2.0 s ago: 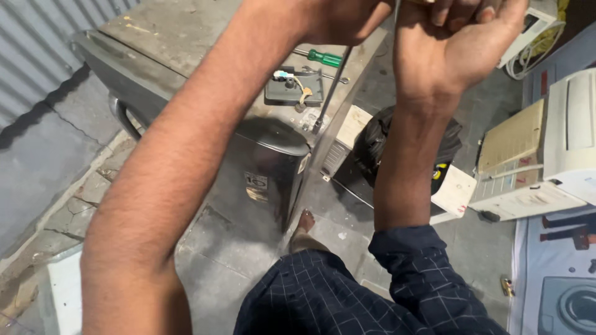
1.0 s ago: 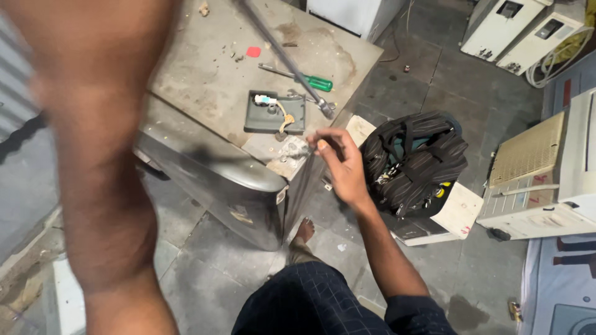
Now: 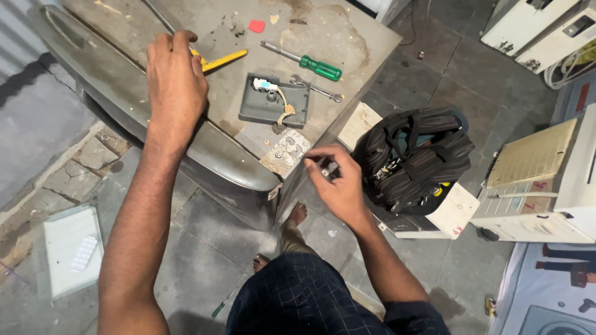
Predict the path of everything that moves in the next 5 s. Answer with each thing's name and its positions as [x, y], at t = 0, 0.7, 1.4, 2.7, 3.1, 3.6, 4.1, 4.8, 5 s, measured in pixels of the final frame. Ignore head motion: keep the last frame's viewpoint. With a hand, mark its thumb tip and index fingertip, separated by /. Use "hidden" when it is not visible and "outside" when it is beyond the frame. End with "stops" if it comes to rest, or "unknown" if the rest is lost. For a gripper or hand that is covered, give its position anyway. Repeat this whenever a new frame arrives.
yellow T-handle socket wrench: [177, 39] [197, 57] stops
small silver spanner: [317, 89] [317, 89] [322, 94] [323, 146] [324, 145] [322, 148] [314, 145] [311, 147] [292, 172]
left hand: [200, 62]/[195, 39] [229, 89]/[225, 76] [254, 130]/[241, 113] [276, 162]/[280, 146] [279, 161]/[280, 147] [276, 161]/[278, 149] [277, 164]/[278, 143] [273, 160]/[273, 144] [269, 156]/[275, 144]
right hand: [306, 163]/[310, 152] [274, 160]/[281, 145] [325, 103]/[330, 90] [347, 144]/[342, 141] [347, 144]/[342, 140] [347, 147]/[341, 143] [333, 142]/[329, 139] [321, 142]/[326, 143] [293, 187]/[298, 183]

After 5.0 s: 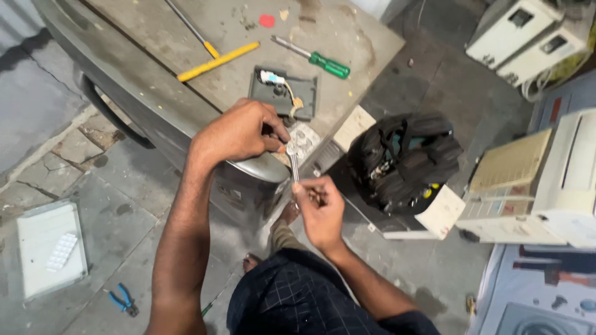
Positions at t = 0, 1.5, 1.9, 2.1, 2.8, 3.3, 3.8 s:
small silver spanner: [295, 169] [304, 127] [317, 150] [308, 166] [319, 139] [313, 128] [309, 130]
right hand: [302, 183]/[306, 179] [309, 116]/[311, 99] [328, 150]/[328, 144] [314, 180]/[315, 170] [351, 126]/[340, 129] [331, 114]/[320, 116] [321, 117]/[316, 115]

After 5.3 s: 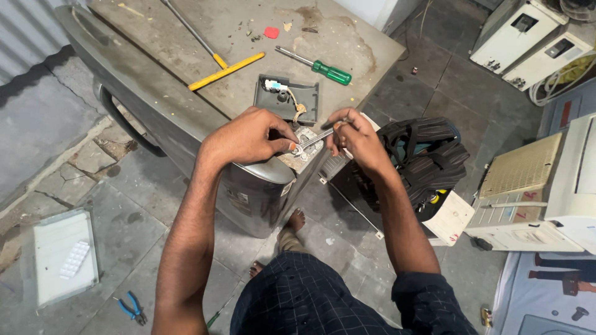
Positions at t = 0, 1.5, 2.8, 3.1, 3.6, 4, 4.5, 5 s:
small silver spanner: [319, 138] [290, 177] [319, 144] [319, 145] [320, 159] [282, 168] [296, 141] [308, 119]
left hand: [290, 148]/[295, 140] [287, 150]/[292, 144] [289, 146]/[293, 139] [288, 147]/[290, 140] [286, 148]/[288, 141] [287, 140]/[289, 135] [250, 77]/[252, 78] [252, 81]/[253, 82]
right hand: [338, 126]/[329, 122] [277, 207]/[290, 201] [344, 135]/[337, 135] [336, 136]/[329, 136] [334, 164]/[327, 159] [256, 198]/[256, 181] [231, 161]/[242, 151] [301, 90]/[312, 92]

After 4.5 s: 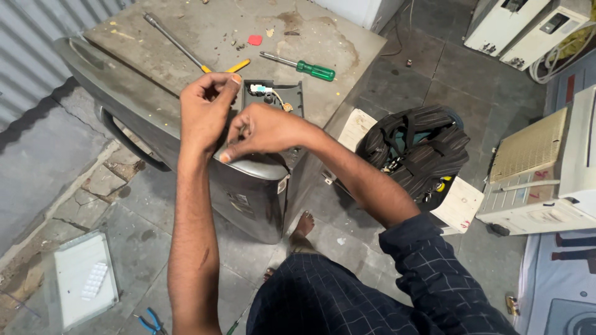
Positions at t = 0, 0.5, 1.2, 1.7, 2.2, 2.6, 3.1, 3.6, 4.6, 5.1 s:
small silver spanner: [288, 137] [298, 115] [321, 145] [310, 139] [288, 172] [270, 159] [339, 137] [317, 132] [314, 133] [297, 171]
left hand: [237, 80]/[239, 81] [239, 84]/[240, 84] [280, 147]/[282, 139] [283, 150]/[281, 141] [282, 146]/[282, 139] [280, 143]/[282, 136] [280, 135]/[283, 129] [282, 139]/[284, 133] stops
right hand: [225, 161]/[236, 152] [288, 87]/[299, 89] [339, 137]/[337, 133] [323, 129]/[324, 127] [289, 202]/[297, 194] [251, 192]/[245, 179] [357, 145]/[354, 139] [342, 120]/[334, 113] [330, 122]/[327, 121] [299, 192]/[307, 192]

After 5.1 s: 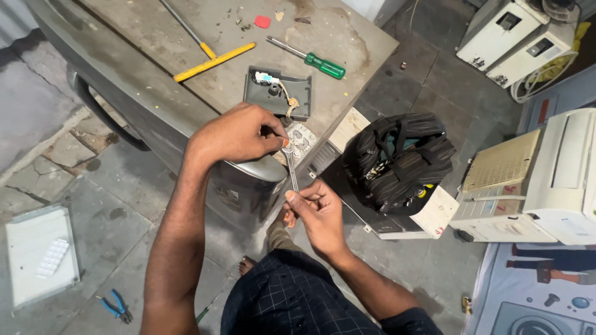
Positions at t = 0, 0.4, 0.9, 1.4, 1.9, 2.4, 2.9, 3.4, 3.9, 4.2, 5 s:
small silver spanner: [292, 174] [322, 156] [308, 132] [314, 145] [303, 172] [317, 142] [309, 135] [309, 138] [307, 175] [320, 153] [307, 131]
right hand: [292, 197]/[300, 198] [338, 158]/[330, 154] [321, 121]/[320, 108] [329, 141]/[335, 142] [313, 193]/[317, 184] [338, 136]/[329, 138] [321, 123]/[320, 125] [325, 129]/[327, 127] [323, 195]/[330, 189] [343, 152]/[334, 150] [317, 118]/[316, 117]

